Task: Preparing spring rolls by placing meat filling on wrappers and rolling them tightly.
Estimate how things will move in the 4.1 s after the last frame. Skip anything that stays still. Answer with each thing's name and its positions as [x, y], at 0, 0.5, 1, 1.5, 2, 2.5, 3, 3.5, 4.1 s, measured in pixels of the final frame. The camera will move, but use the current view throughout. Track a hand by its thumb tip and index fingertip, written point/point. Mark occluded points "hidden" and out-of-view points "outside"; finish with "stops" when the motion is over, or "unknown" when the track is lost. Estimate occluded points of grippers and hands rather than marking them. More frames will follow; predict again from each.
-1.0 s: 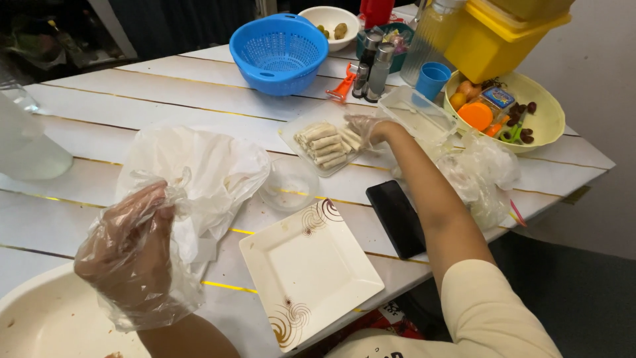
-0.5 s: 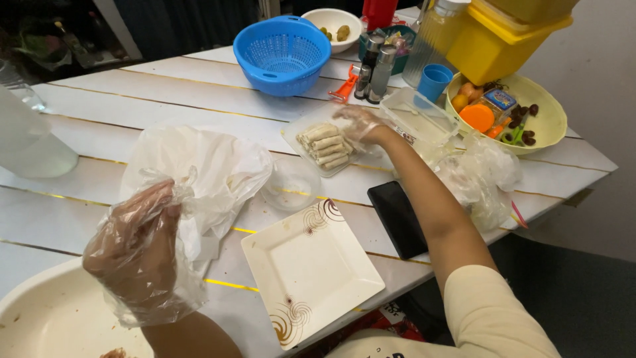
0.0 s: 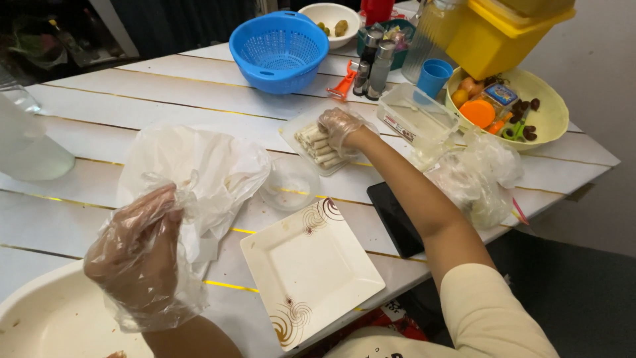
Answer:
white spring roll: [325, 126] [353, 110] [347, 119] [353, 123] [359, 126] hidden hidden hidden hidden
white spring roll: hidden [323, 138] [323, 138] [326, 133] [359, 105] [356, 128] [356, 127] [356, 125] hidden
white spring roll: hidden hidden hidden hidden [329, 139] [329, 139] [327, 138] [355, 105] [355, 116]
left hand: [178, 202]/[168, 200] [172, 202]/[162, 204] [172, 201]/[163, 202] [164, 202]/[154, 204] [159, 201]/[153, 205] [162, 202]/[156, 203] [157, 198]/[151, 198] stops
right hand: [342, 136]/[328, 136] [361, 119]/[356, 109] [350, 126]/[335, 117] [337, 133]/[327, 129] [369, 114]/[364, 106] [360, 136]/[356, 136] [320, 139]/[328, 140] [357, 109]/[355, 108] [352, 119]/[350, 113]

